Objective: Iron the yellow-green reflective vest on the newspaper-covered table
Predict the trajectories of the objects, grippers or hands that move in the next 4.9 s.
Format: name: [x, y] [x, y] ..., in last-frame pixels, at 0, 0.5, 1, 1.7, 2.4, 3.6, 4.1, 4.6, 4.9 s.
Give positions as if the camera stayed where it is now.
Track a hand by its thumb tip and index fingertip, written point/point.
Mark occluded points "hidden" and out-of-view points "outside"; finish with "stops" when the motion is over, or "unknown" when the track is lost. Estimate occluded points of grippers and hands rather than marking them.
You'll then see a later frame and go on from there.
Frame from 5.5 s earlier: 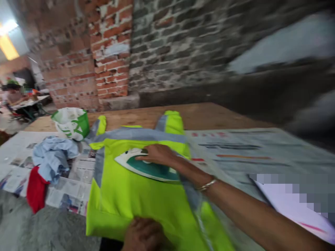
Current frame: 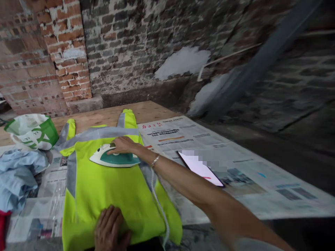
white and teal iron: [115, 157] [116, 181] [105, 151] [124, 173] [120, 174] [121, 174] [118, 154] [120, 173] [113, 144]
left hand: [125, 228]/[123, 216] [125, 231]/[124, 220] [129, 233]/[125, 221] [134, 242]/[129, 227] [65, 196]/[67, 199] [134, 230]/[134, 218] [132, 231]/[135, 216] [127, 230]/[133, 220] [129, 230]/[134, 220]
right hand: [108, 155]/[114, 149] [107, 176]/[114, 169] [96, 145]/[104, 141] [113, 166]/[123, 162] [110, 168]/[120, 164] [113, 168]/[120, 159] [108, 151]/[115, 142] [114, 170]/[120, 161] [108, 141]/[114, 136]

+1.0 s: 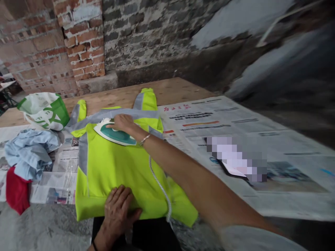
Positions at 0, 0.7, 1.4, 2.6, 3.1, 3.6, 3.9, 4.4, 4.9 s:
white and teal iron: [116, 132] [135, 155] [131, 156] [132, 156] [129, 136] [130, 155] [125, 125] [127, 151] [120, 142]
left hand: [136, 208]/[133, 197] [140, 215]/[136, 202] [75, 172]/[77, 175] [141, 206]/[143, 196] [140, 206]/[143, 194] [134, 205]/[141, 197] [136, 205]/[143, 198] [133, 202]/[140, 194] [133, 200]/[140, 193]
right hand: [106, 127]/[115, 122] [124, 148]/[135, 144] [121, 149]/[132, 146] [124, 150]/[132, 141] [120, 133]/[128, 124] [125, 152]/[132, 143] [119, 123]/[126, 117] [121, 147]/[129, 141] [113, 138]/[122, 133]

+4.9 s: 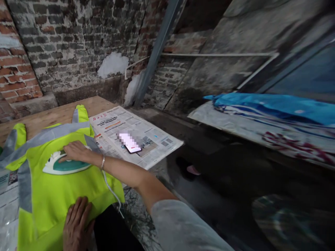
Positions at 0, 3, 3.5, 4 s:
white and teal iron: [66, 163] hidden hidden [88, 188]

